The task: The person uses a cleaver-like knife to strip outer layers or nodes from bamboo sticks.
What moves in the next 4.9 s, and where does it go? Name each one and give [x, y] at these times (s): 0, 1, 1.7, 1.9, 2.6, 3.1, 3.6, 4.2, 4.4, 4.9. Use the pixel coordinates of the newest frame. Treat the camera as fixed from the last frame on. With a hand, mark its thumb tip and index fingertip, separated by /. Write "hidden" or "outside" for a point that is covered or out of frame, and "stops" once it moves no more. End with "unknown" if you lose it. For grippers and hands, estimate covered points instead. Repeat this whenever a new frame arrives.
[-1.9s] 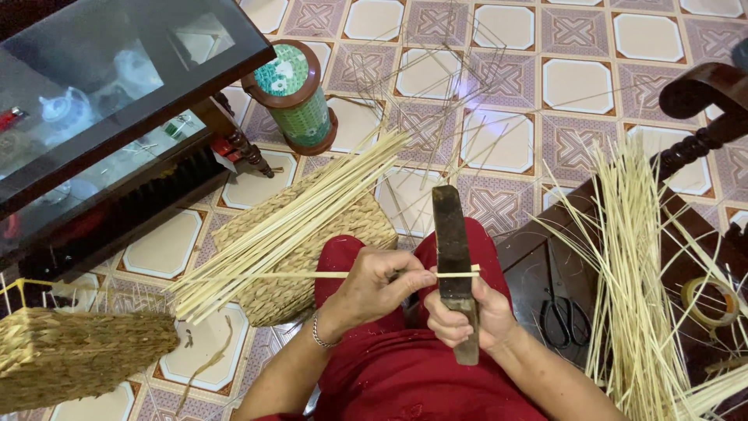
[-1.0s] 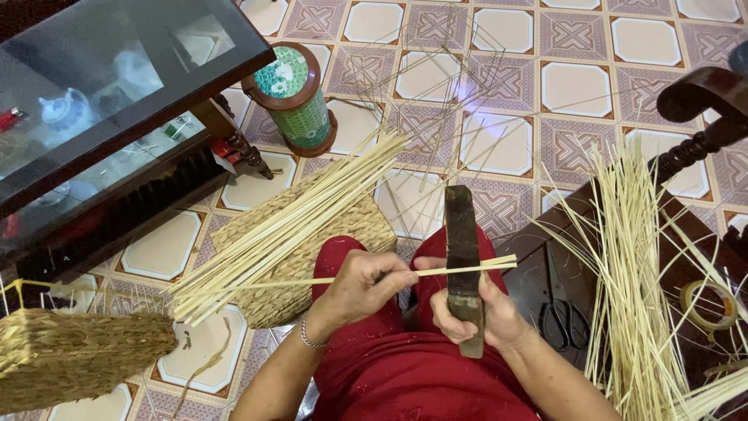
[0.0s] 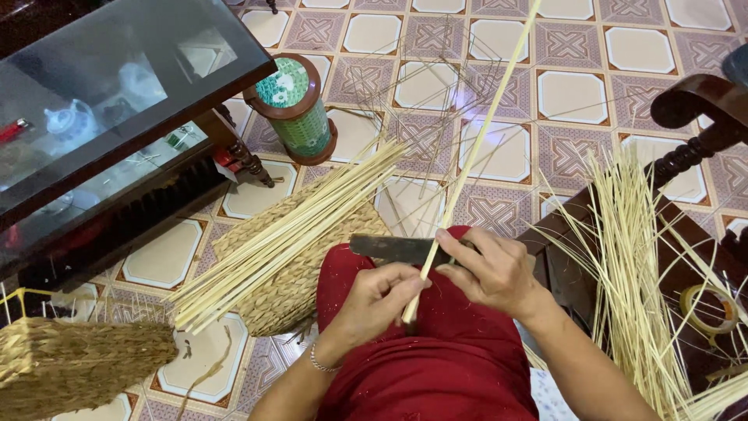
dark cleaver-like knife: [427, 251] [465, 139] [422, 180] [404, 204] [564, 124] [630, 149] [546, 226] [465, 258] [460, 258] [464, 262]
thin pale bamboo strip: [476, 152] [448, 158] [410, 184] [386, 219] [396, 274] [416, 328] [408, 299] stops
thin pale bamboo strip: hidden hidden hidden hidden hidden hidden [315, 171] [145, 241] [196, 253] [209, 254]
left hand: [419, 284]/[429, 288] [371, 324]/[373, 332] [371, 297]/[366, 267] [384, 247]/[381, 231] [353, 325]/[355, 326] [403, 329]/[404, 327] [315, 216]/[309, 212] [86, 230]/[75, 239] [133, 248]/[129, 252] [169, 254]/[171, 254]
right hand: [440, 265]/[442, 232] [468, 159]/[486, 121] [421, 194]/[436, 153] [404, 220]/[415, 181] [559, 136]/[586, 118] [630, 175]/[653, 146] [569, 237]/[530, 206] [483, 254]/[441, 236] [477, 251]/[436, 238] [487, 261]/[459, 265]

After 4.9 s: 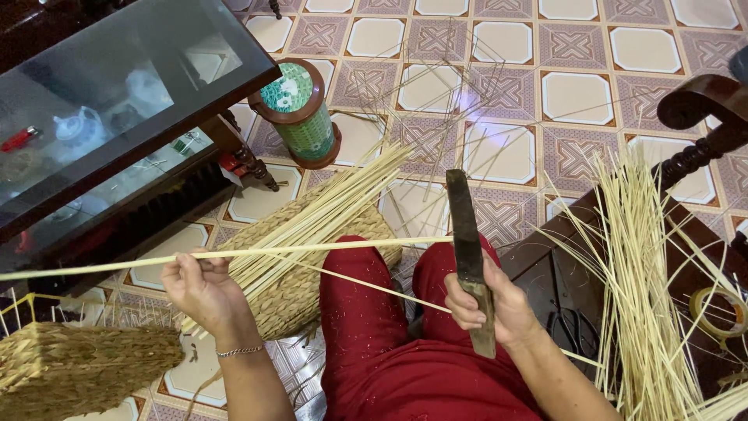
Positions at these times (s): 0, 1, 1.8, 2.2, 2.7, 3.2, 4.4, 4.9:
dark cleaver-like knife: [470, 261] [426, 290] [425, 310] [408, 304] [458, 302] [449, 296] [429, 216] [487, 161]
thin pale bamboo strip: [216, 254] [294, 272] [289, 261] [304, 263] [327, 268] [383, 278] [438, 197] [456, 189]
left hand: [177, 254]/[179, 254] [385, 283]/[387, 275] [388, 305]/[391, 293] [397, 309]/[400, 297] [359, 283]/[369, 272] [390, 294]/[390, 261] [414, 244]/[428, 250] [379, 286]/[381, 294]
right hand: [493, 260]/[465, 264] [451, 294]/[399, 280] [459, 320]/[411, 301] [445, 315]/[406, 292] [483, 318]/[441, 283] [473, 311]/[428, 303] [440, 234]/[430, 206] [488, 176]/[508, 137]

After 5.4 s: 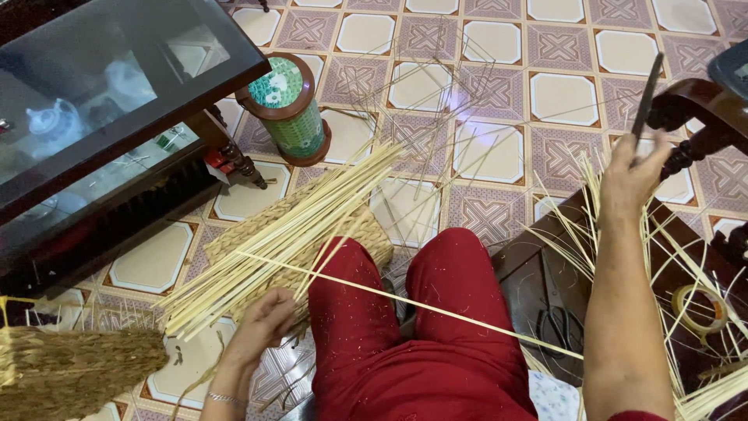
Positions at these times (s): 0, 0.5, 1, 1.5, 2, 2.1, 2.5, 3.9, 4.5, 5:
dark cleaver-like knife: [639, 123] [426, 218] [630, 213] [651, 344] [602, 247] [588, 244] [490, 267] [486, 310] [488, 325] [480, 326]
thin pale bamboo strip: [409, 302] [409, 302] [399, 298] [347, 260] [363, 266] [378, 275] [347, 302] [382, 288] [387, 274] [383, 272]
thin pale bamboo strip: [339, 234] [421, 219] [635, 267] hidden hidden hidden hidden hidden hidden hidden
left hand: [292, 297]/[295, 309] [413, 256]/[416, 258] [408, 304]/[407, 307] [334, 263]/[331, 263] [313, 270]/[313, 271] [308, 274]/[308, 276] [405, 273]/[418, 269] [455, 299]/[456, 288] [458, 314]/[464, 302] [459, 322]/[465, 312]
right hand: [616, 143]/[644, 133] [414, 231]/[418, 229] [614, 231]/[617, 229] [633, 345]/[639, 348] [572, 253]/[553, 242] [550, 247]/[538, 243] [456, 271]/[453, 265] [516, 317]/[462, 290] [525, 341]/[472, 342] [514, 344]/[472, 332]

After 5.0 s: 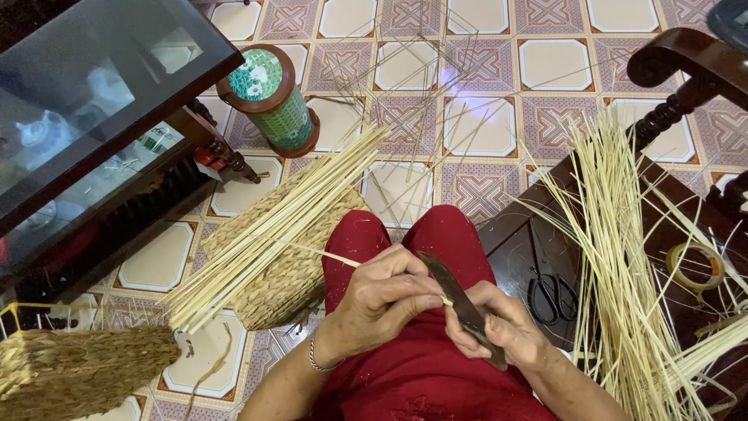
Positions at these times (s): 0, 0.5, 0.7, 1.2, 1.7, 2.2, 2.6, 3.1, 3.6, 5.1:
dark cleaver-like knife: [463, 306] [497, 309] [507, 297] [484, 297] [459, 294] [488, 282] [442, 275] [425, 197] [440, 162] [431, 205]
thin pale bamboo strip: [335, 257] [339, 258] [342, 262] [427, 284] [436, 285] [462, 277] [461, 272] [418, 233] [396, 234] [411, 238]
left hand: [438, 303]/[443, 293] [408, 289]/[416, 281] [418, 288]/[423, 281] [415, 292]/[424, 269] [423, 288]/[423, 284] [389, 270]/[390, 266] [424, 267]/[422, 262] [412, 232]/[429, 242] [382, 260]/[391, 267] [414, 242]/[424, 231]
right hand: [497, 321]/[456, 313] [524, 331]/[485, 301] [525, 320]/[458, 275] [506, 315]/[461, 318] [478, 312]/[434, 271] [512, 294]/[461, 265] [460, 281]/[419, 256] [436, 212]/[427, 188] [442, 180]/[452, 139] [417, 206]/[416, 201]

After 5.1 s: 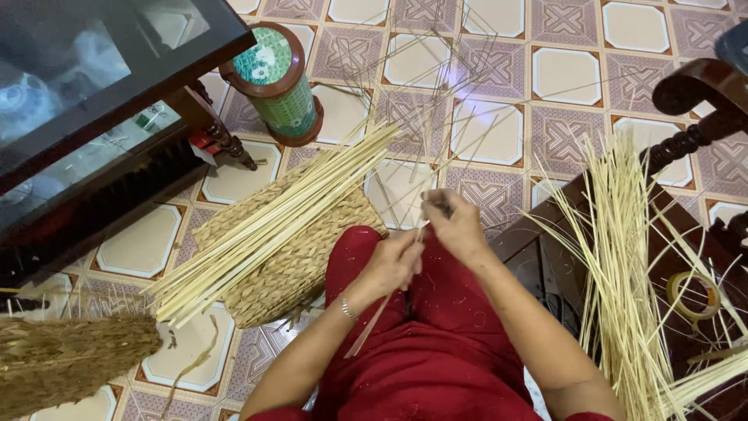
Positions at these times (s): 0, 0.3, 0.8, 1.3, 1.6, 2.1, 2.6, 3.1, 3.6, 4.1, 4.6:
dark cleaver-like knife: [441, 207] [601, 137] [713, 300] [652, 340] [655, 318] [514, 214] [466, 253] [469, 288] [472, 297] [473, 304] [468, 291]
thin pale bamboo strip: [417, 239] [554, 235] hidden hidden hidden hidden hidden hidden hidden hidden hidden
thin pale bamboo strip: hidden hidden hidden hidden [302, 230] [356, 237] [330, 269] [329, 278] [330, 280] [331, 284] [332, 277]
left hand: [420, 244]/[430, 233] [382, 222]/[383, 212] [316, 245]/[314, 239] [317, 244]/[314, 238] [310, 237]/[315, 235] [328, 247]/[331, 249] [409, 261]/[415, 249] [430, 276]/[432, 266] [433, 286]/[433, 281] [437, 293]/[438, 291] [440, 287]/[439, 284]
right hand: [426, 207]/[425, 201] [562, 165]/[567, 161] [706, 323]/[718, 305] [642, 351]/[659, 351] [636, 333]/[671, 326] [522, 216]/[502, 199] [482, 262]/[441, 236] [496, 297]/[440, 264] [502, 307]/[445, 277] [504, 313]/[448, 283] [495, 299]/[449, 278]

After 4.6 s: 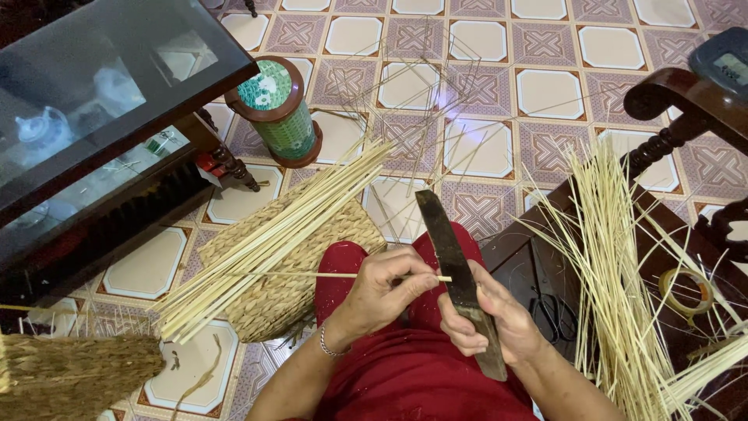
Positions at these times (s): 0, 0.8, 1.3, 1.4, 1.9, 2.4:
dark cleaver-like knife: [460, 283] [467, 280] [475, 256] [485, 253] [428, 272] [412, 261]
thin pale bamboo strip: [333, 275] [350, 286] [381, 264] [393, 262] [395, 262] [370, 256]
left hand: [435, 281]/[434, 278] [437, 277]/[432, 283] [410, 261]/[415, 257] [397, 262]/[400, 266] [409, 260]/[407, 267] [418, 229]/[409, 218]
right hand: [486, 288]/[443, 273] [492, 285]/[434, 270] [497, 259]/[450, 247] [506, 255]/[451, 236] [438, 271]/[411, 256] [418, 247]/[401, 258]

